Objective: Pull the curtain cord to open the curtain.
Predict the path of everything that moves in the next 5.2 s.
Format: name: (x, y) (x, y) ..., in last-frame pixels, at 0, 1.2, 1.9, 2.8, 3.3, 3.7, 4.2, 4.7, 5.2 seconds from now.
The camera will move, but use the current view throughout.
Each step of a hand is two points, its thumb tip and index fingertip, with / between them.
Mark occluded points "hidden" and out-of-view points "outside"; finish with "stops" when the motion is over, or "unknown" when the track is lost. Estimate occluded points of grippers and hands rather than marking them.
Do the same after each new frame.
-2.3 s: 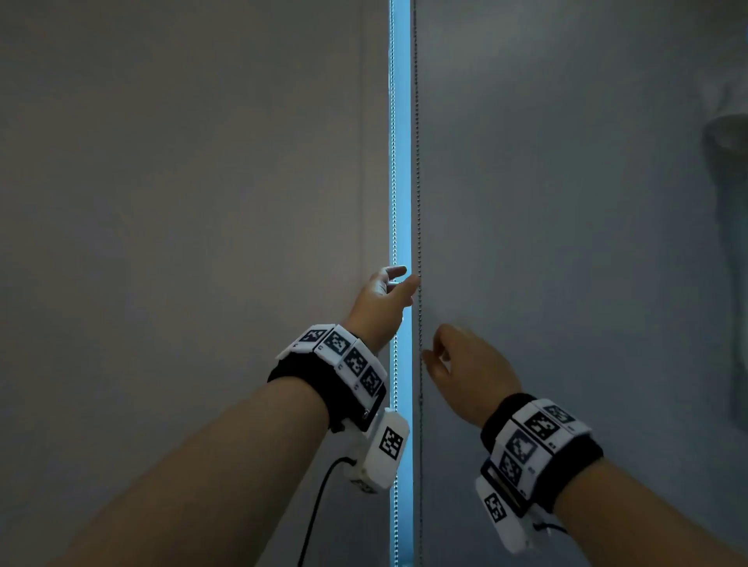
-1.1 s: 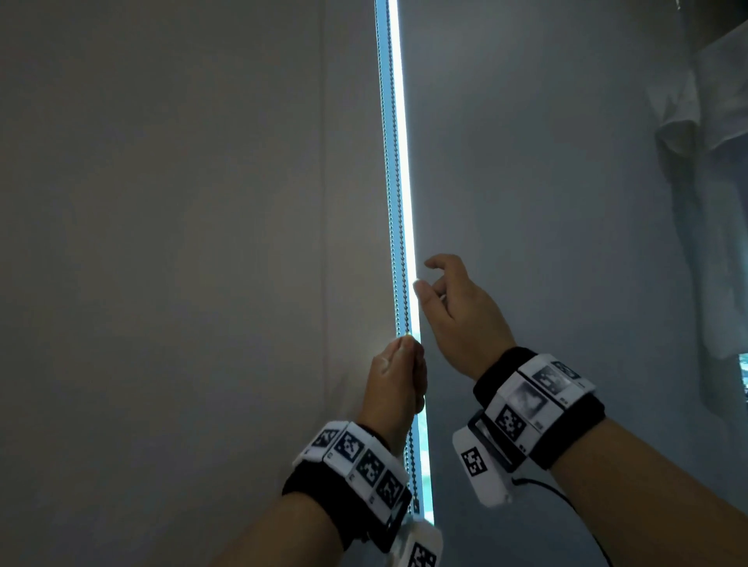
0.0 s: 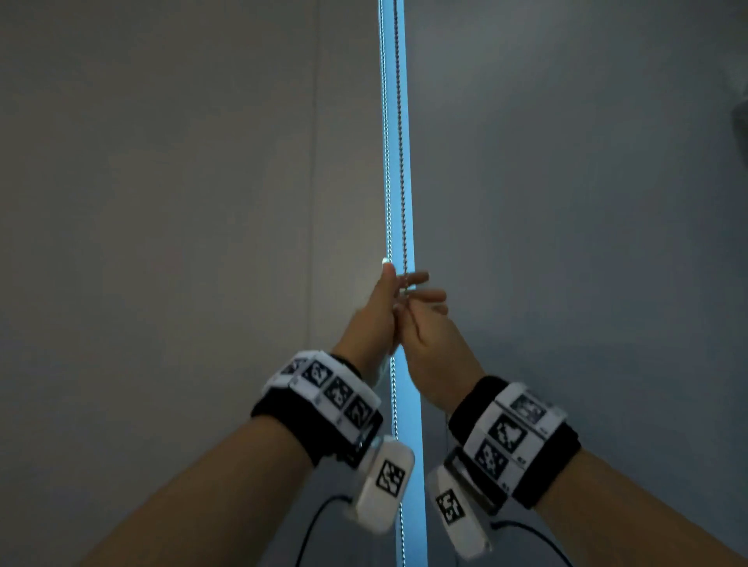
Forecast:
metal bead curtain cord: (404, 292) (398, 298) (391, 284) (395, 299) (405, 330) (390, 307) (387, 314) (394, 292) (384, 282)
grey roller blind: (193, 257) (180, 240) (189, 173) (206, 73) (193, 30) outside hidden hidden hidden
left hand: (388, 263)/(430, 278) (404, 303)/(393, 340) (362, 318)/(421, 349) (395, 299)/(395, 339) (418, 430)/(423, 447) (377, 293)/(414, 323) (388, 219)/(385, 255) (396, 288)/(399, 336) (382, 339)/(410, 377)
right hand: (394, 303)/(382, 325) (399, 256)/(391, 264) (377, 282)/(381, 316) (417, 319)/(394, 345) (396, 233)/(389, 269) (385, 310)/(367, 336) (368, 431)/(363, 456) (402, 243)/(388, 254) (380, 253)/(378, 287)

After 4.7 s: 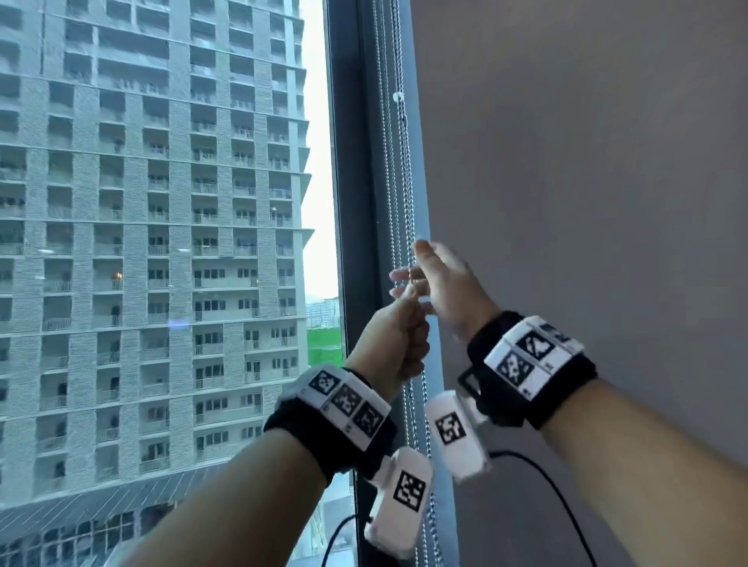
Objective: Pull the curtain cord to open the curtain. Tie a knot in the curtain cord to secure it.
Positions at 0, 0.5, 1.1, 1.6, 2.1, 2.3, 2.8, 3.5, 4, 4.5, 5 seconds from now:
metal bead curtain cord: (411, 288) (400, 279) (404, 301) (399, 283) (412, 320) (419, 310) (421, 235) (404, 304) (397, 235) (405, 296) (432, 314)
left hand: (414, 284)/(418, 331) (402, 334)/(433, 371) (405, 189)/(423, 212) (395, 226)/(413, 248) (431, 355)/(441, 380) (425, 352)/(447, 384) (400, 167)/(434, 199) (391, 195)/(393, 230) (401, 229)/(401, 264) (422, 306)/(429, 318) (438, 332)/(453, 352)
right hand: (418, 239)/(405, 250) (396, 251)/(394, 284) (401, 385)/(395, 416) (436, 271)/(402, 302) (403, 205)/(393, 218) (412, 219)/(401, 246) (408, 230)/(388, 239) (402, 375)/(387, 397) (398, 161)/(391, 178) (396, 199)/(386, 226) (422, 231)/(411, 251)

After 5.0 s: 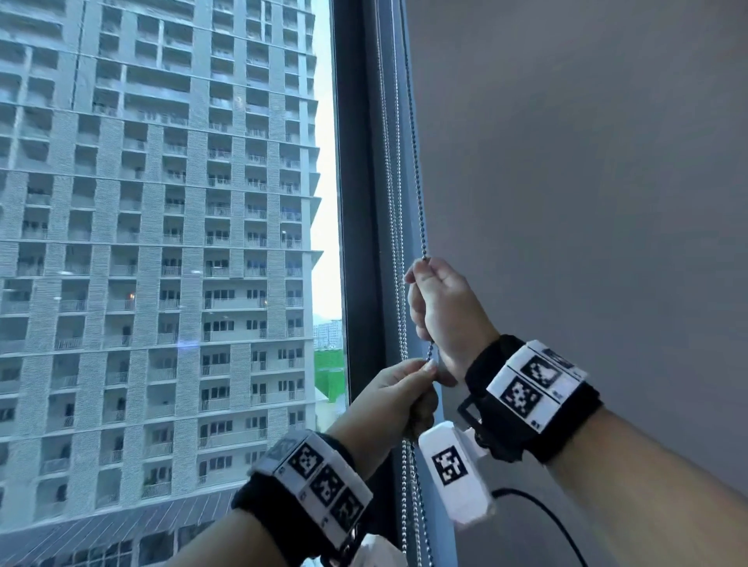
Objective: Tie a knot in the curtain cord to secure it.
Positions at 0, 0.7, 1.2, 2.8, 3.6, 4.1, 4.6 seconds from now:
metal bead curtain cord: (430, 345) (465, 308) (485, 312) (431, 338) (395, 306) (382, 321) (395, 251)
left hand: (436, 363)/(451, 384) (415, 331)/(421, 338) (441, 286)/(430, 288) (431, 295)/(438, 328) unknown
right hand: (420, 264)/(410, 283) (463, 313)/(455, 336) (477, 316)/(473, 337) (428, 356)/(426, 385) (347, 382)/(349, 358) (354, 324)/(405, 333) (404, 248)/(424, 253)

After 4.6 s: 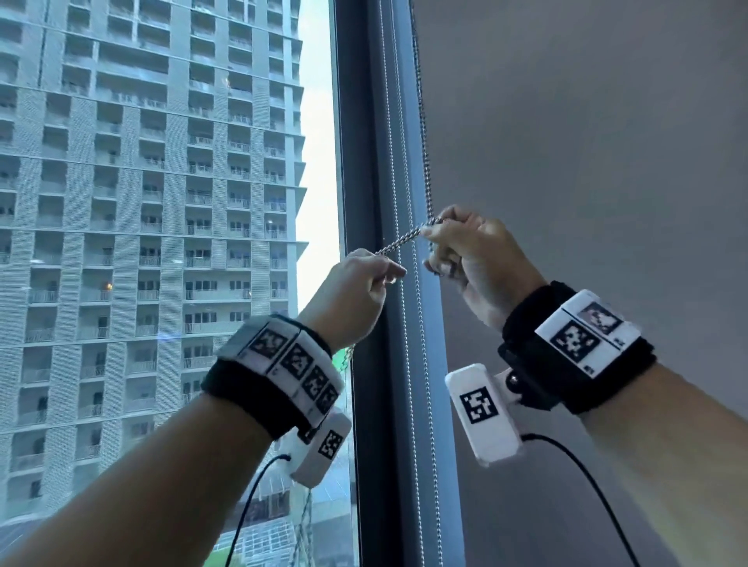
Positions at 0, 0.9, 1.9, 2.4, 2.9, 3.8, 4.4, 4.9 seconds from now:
metal bead curtain cord: (409, 236) (422, 241) (422, 253) (407, 280) (385, 282) (410, 298) (408, 305) (398, 293)
left hand: (379, 274)/(403, 275) (434, 251)/(433, 275) (400, 265)/(403, 281) (403, 288)/(406, 293) (375, 275)/(374, 288) (409, 323)/(411, 297) (431, 349)/(417, 368) (385, 280)/(389, 291)
right hand: (420, 233)/(442, 238) (420, 242)/(410, 260) (501, 237)/(491, 257) (423, 384)/(424, 416) (430, 396)/(440, 430) (402, 443)/(410, 483) (435, 336)/(419, 299) (410, 304)/(433, 322)

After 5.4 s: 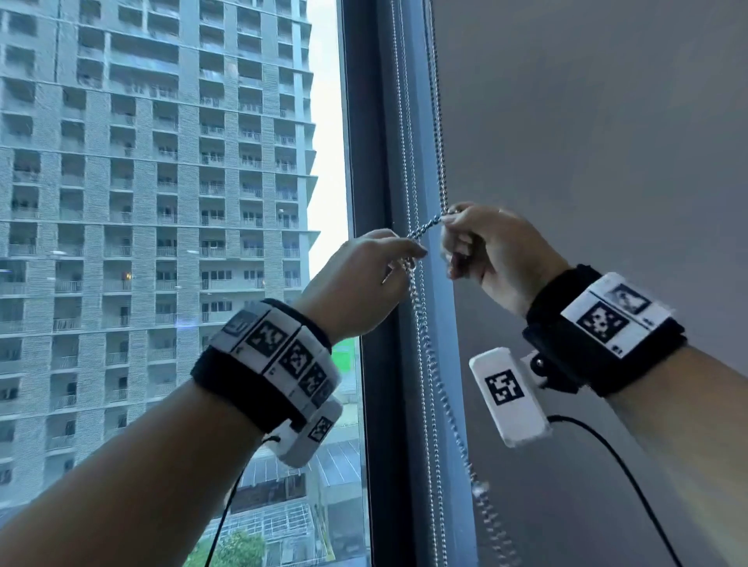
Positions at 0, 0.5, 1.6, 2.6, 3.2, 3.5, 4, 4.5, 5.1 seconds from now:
metal bead curtain cord: (421, 231) (424, 242) (422, 217) (419, 242) (407, 264) (429, 257) (426, 240) (446, 199) (424, 206)
left hand: (405, 261)/(429, 247) (425, 222)/(436, 235) (405, 219)/(405, 247) (411, 251)/(416, 241) (446, 331)/(436, 343) (436, 298)/(432, 309) (395, 278)/(414, 266) (444, 179)/(453, 205) (427, 197)/(447, 211)
right hand: (443, 224)/(471, 237) (454, 226)/(463, 216) (458, 161)/(471, 182) (437, 365)/(444, 399) (463, 315)/(442, 323) (431, 297)/(409, 271) (437, 242)/(477, 256) (471, 152)/(473, 169) (429, 189)/(417, 206)

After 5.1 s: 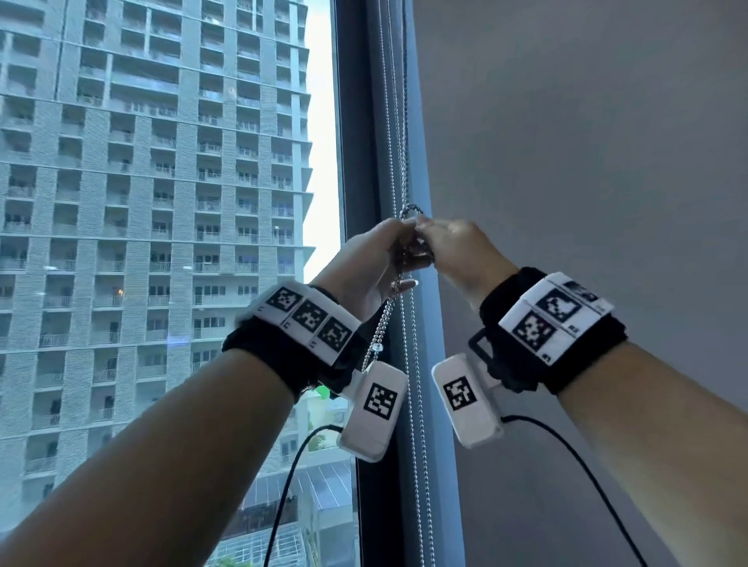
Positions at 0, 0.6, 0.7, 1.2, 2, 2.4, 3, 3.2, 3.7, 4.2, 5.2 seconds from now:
metal bead curtain cord: (411, 234) (408, 230) (410, 227) (417, 227) (414, 234) (369, 243) (402, 260) (403, 260) (408, 249) (427, 212) (409, 230)
left hand: (414, 226)/(433, 239) (394, 240)/(396, 255) (397, 239)/(400, 255) (405, 233)/(414, 246) (415, 255)/(413, 258) (362, 258)/(368, 261) (406, 294)/(418, 292) (404, 287)/(417, 298) (369, 280)/(382, 279) (422, 202)/(423, 221) (411, 208)/(422, 228)
right hand: (416, 218)/(405, 233) (434, 200)/(441, 217) (440, 192)/(454, 211) (457, 185)/(440, 185) (447, 165)/(446, 162) (429, 273)/(414, 293) (402, 386)/(382, 395) (429, 315)/(427, 257) (409, 250)/(441, 258) (437, 196)/(433, 193) (401, 196)/(405, 210)

